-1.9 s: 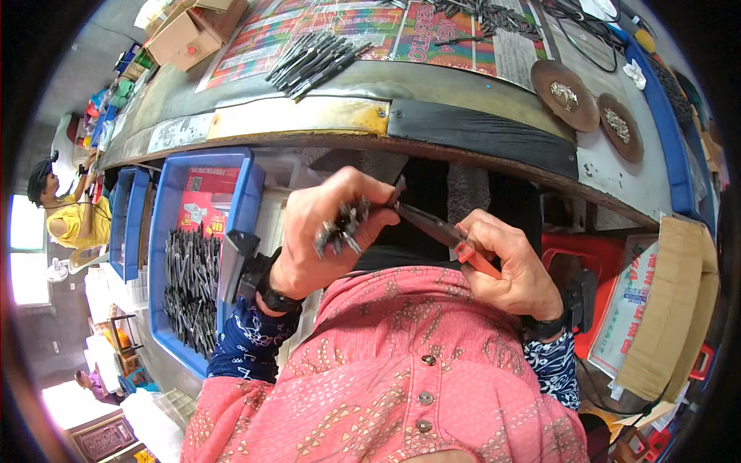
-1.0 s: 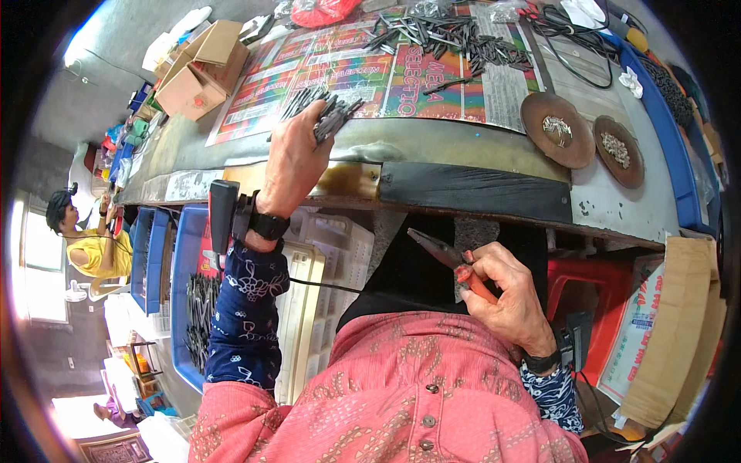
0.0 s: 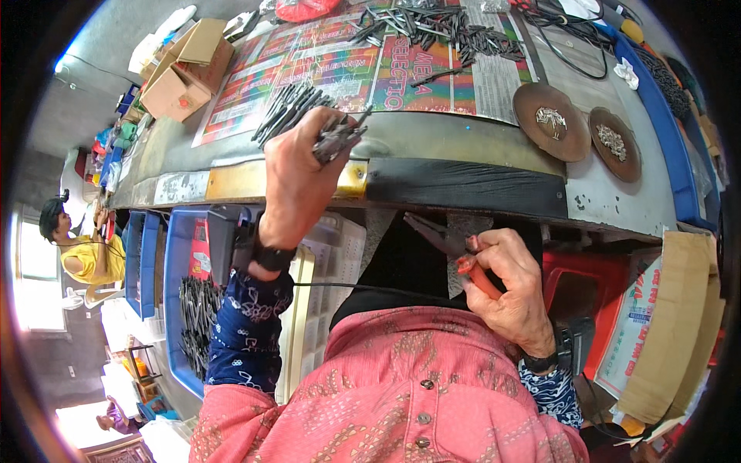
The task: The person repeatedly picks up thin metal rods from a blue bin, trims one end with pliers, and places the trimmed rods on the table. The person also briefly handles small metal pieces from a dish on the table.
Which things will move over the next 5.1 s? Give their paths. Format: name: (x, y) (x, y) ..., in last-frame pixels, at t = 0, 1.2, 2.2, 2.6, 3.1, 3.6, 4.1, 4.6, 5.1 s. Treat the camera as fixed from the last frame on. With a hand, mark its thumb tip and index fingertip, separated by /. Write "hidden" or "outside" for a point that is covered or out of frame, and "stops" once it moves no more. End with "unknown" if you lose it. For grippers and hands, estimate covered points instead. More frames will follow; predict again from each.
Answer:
red-handled pliers: (456, 250) (437, 285) (454, 244) (404, 237) (377, 236) (382, 233) (396, 230) (425, 238) (442, 236)
bundle of dark metal rods: (336, 138) (310, 264) (200, 262) (174, 287) (160, 320) (185, 335) hidden hidden hidden
thin dark metal rod: (362, 118) (364, 284) hidden hidden hidden hidden hidden hidden hidden
left hand: (349, 137)/(344, 122) (368, 279)/(359, 262) (210, 259)/(207, 260) (185, 284)/(176, 290) (173, 315)/(164, 323) (190, 323)/(183, 334) (168, 277)/(159, 271) (293, 148)/(292, 135) (322, 132)/(319, 127)
right hand: (473, 281)/(475, 265) (454, 309)/(452, 295) (457, 275)/(454, 260) (419, 268)/(413, 253) (394, 258)/(396, 249) (399, 257)/(401, 245) (414, 261)/(406, 243) (443, 270)/(445, 251) (455, 270)/(458, 250)

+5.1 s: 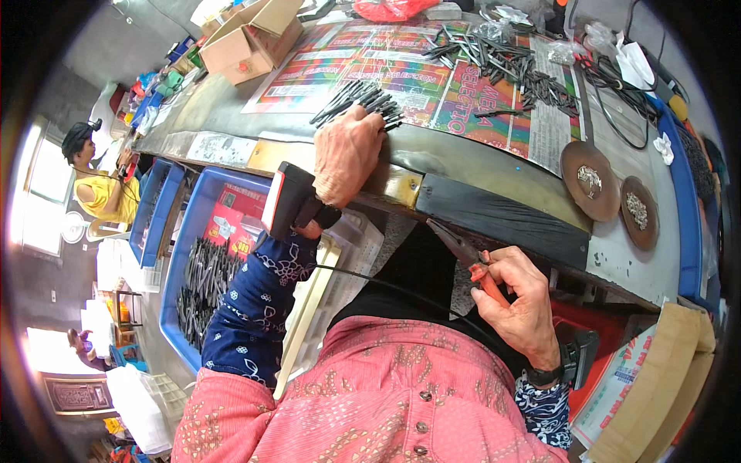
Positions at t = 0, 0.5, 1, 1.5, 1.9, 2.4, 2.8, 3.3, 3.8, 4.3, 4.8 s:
red-handled pliers: (472, 262) (476, 264) (478, 266) (472, 278) (470, 301) (477, 272) (474, 270) (474, 269) (475, 271) (469, 278) (461, 302)
bundle of dark metal rods: hidden hidden hidden hidden hidden hidden hidden hidden (372, 216) (367, 227) (384, 299)
thin dark metal rod: hidden hidden (410, 240) (398, 264) (407, 263) hidden hidden hidden hidden hidden hidden
thin dark metal rod: hidden hidden hidden hidden hidden hidden hidden hidden (399, 256) (393, 271) (421, 269)
left hand: (380, 135)/(378, 129) (389, 132)/(380, 130) (407, 215)/(418, 212) (395, 242)/(406, 241) (413, 269)/(417, 260) (389, 181)/(389, 171) (384, 124)/(378, 115) (388, 124)/(383, 116) (397, 231)/(409, 224) (393, 244)/(402, 240) (406, 268)/(414, 260)
right hand: (476, 295)/(484, 277) (480, 296)/(485, 281) (490, 293)/(501, 285) (490, 301)/(499, 296) (479, 331)/(481, 319) (481, 307)/(487, 288) (482, 304)/(489, 287) (483, 303)/(488, 286) (489, 297)/(500, 290) (486, 303)/(496, 294) (466, 335)/(466, 320)

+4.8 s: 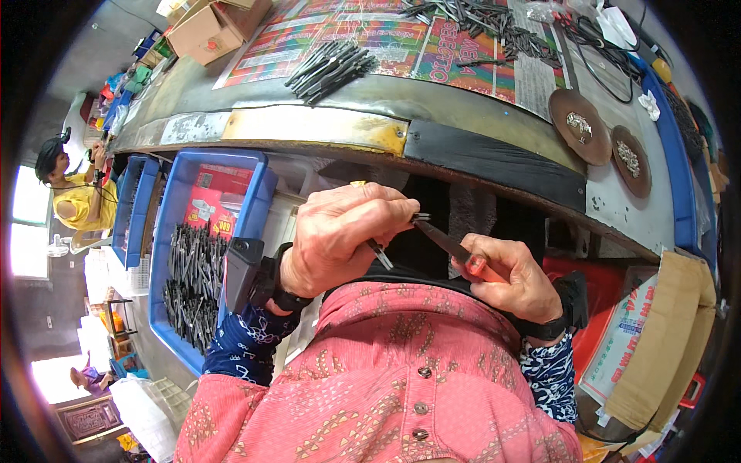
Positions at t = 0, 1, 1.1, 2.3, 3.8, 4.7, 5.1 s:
red-handled pliers: (461, 253) (459, 226) (458, 224) (468, 218) (466, 219) (479, 212) (468, 219)
bundle of dark metal rods: (380, 253) hidden hidden (333, 165) hidden (360, 120) (330, 174)
thin dark metal rod: hidden hidden hidden (366, 91) (366, 91) (383, 104) (388, 201)
left hand: (399, 218)/(409, 206) (349, 70)/(341, 62) (351, 72)/(342, 63) (377, 171)/(388, 170) (355, 96)/(365, 86) (378, 111)/(375, 101) (383, 178)/(391, 172)
right hand: (470, 289)/(468, 272) (472, 258)/(475, 242) (472, 258)/(475, 241) (489, 246)/(499, 234) (475, 255)/(481, 237) (486, 241)/(494, 228) (486, 248)/(497, 237)

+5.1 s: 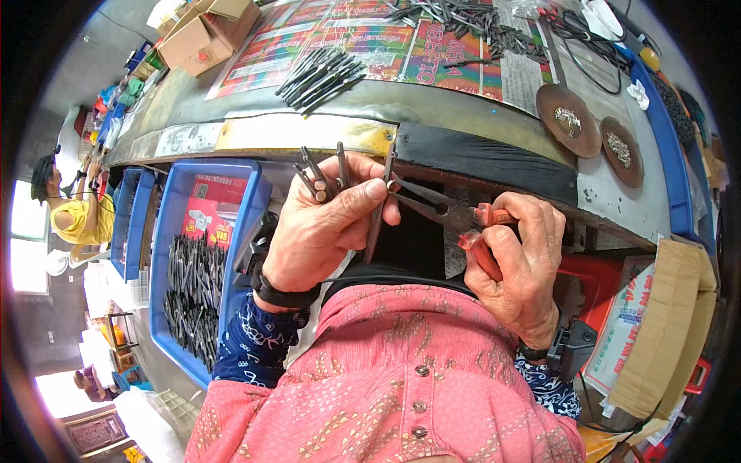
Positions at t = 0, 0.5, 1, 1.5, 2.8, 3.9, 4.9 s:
red-handled pliers: (460, 218) (460, 228) (459, 235) (453, 245) (449, 227) (461, 223) (447, 239)
bundle of dark metal rods: (322, 179) (322, 191) (332, 200) (370, 245) hidden (326, 173) (306, 212)
thin dark metal rod: (380, 204) (377, 222) (383, 230) (410, 209) hidden hidden hidden
thin dark metal rod: hidden hidden hidden hidden hidden (382, 170) (360, 223)
left hand: (373, 181)/(381, 175) (371, 196)/(382, 189) (387, 207)/(387, 201) (388, 227)/(409, 196) (335, 94)/(334, 91) (370, 166)/(390, 170) (351, 207)/(362, 204)
right hand: (479, 246)/(488, 233) (477, 252)/(489, 239) (477, 257)/(485, 248) (462, 280)/(462, 263) (460, 253)/(464, 237) (473, 254)/(477, 240) (462, 259)/(471, 251)

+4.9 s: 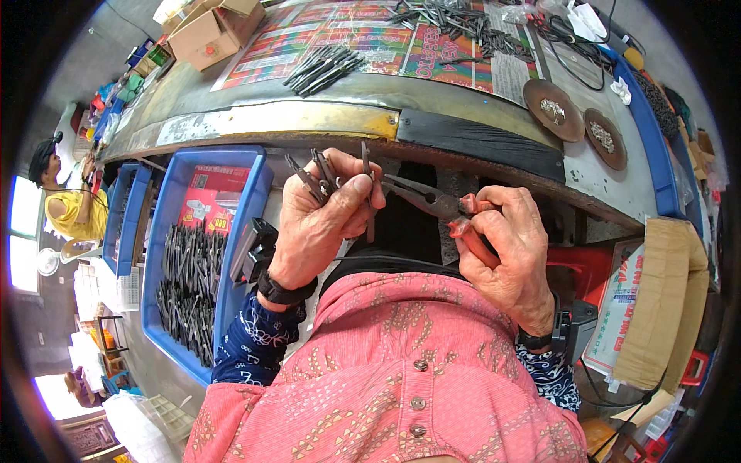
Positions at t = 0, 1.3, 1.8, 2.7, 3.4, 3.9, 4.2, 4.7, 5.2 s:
red-handled pliers: (448, 210) (447, 260) (462, 218) (451, 209) (458, 196) (457, 196) (453, 204) (451, 223) (454, 212)
bundle of dark metal rods: (317, 181) (338, 263) (353, 163) hidden (333, 76) (330, 151) (326, 160) (342, 194) (385, 197)
thin dark metal rod: (368, 191) (394, 226) hidden hidden hidden hidden hidden hidden hidden
thin dark metal rod: hidden hidden hidden hidden hidden (381, 183) (378, 196) (389, 205) (401, 166)
left hand: (361, 175)/(370, 174) (379, 235)/(384, 226) (359, 154)/(360, 142) (332, 81)/(330, 70) (354, 77)/(345, 74) (378, 159)/(386, 156) (374, 169)/(381, 166) (394, 203)/(387, 190) (385, 182)/(402, 154)
right hand: (462, 230)/(472, 219) (458, 292)/(462, 281) (464, 254)/(467, 237) (459, 238)/(463, 224) (470, 229)/(472, 212) (478, 223)/(484, 209) (475, 227)/(483, 217) (470, 246)/(476, 235) (465, 249)/(463, 228)

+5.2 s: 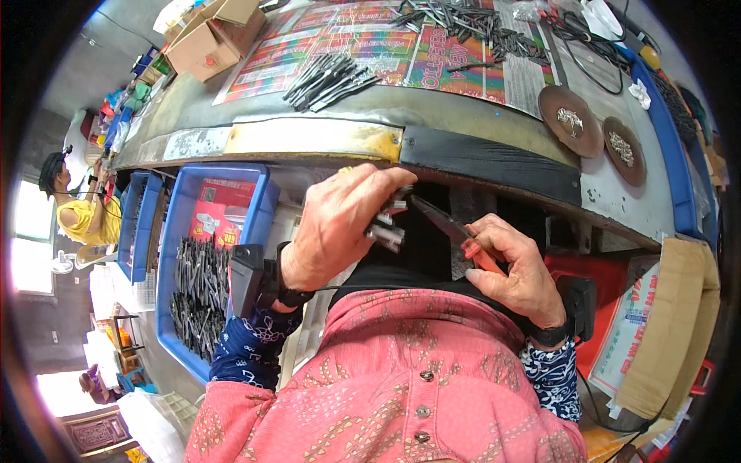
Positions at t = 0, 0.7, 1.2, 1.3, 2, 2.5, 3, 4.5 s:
red-handled pliers: (461, 237) (457, 230) (455, 230) (455, 230) (465, 225) (462, 239) (464, 261) (457, 223)
bundle of dark metal rods: (388, 225) (348, 89) (343, 111) (342, 116) (331, 178) (335, 197) (374, 273) hidden
thin dark metal rod: hidden hidden hidden hidden (386, 215) (385, 235) (415, 228) hidden
left hand: (388, 207)/(405, 180) (350, 101)/(347, 80) (348, 83)/(349, 80) (350, 80)/(351, 78) (378, 188)/(391, 182) (383, 210)/(387, 202) (394, 241)/(408, 219) (352, 85)/(349, 81)
right hand: (471, 276)/(470, 254) (472, 262)/(475, 244) (470, 261)/(471, 243) (471, 263)/(472, 244) (484, 250)/(494, 239) (479, 260)/(486, 248) (473, 294)/(467, 278) (471, 252)/(472, 235)

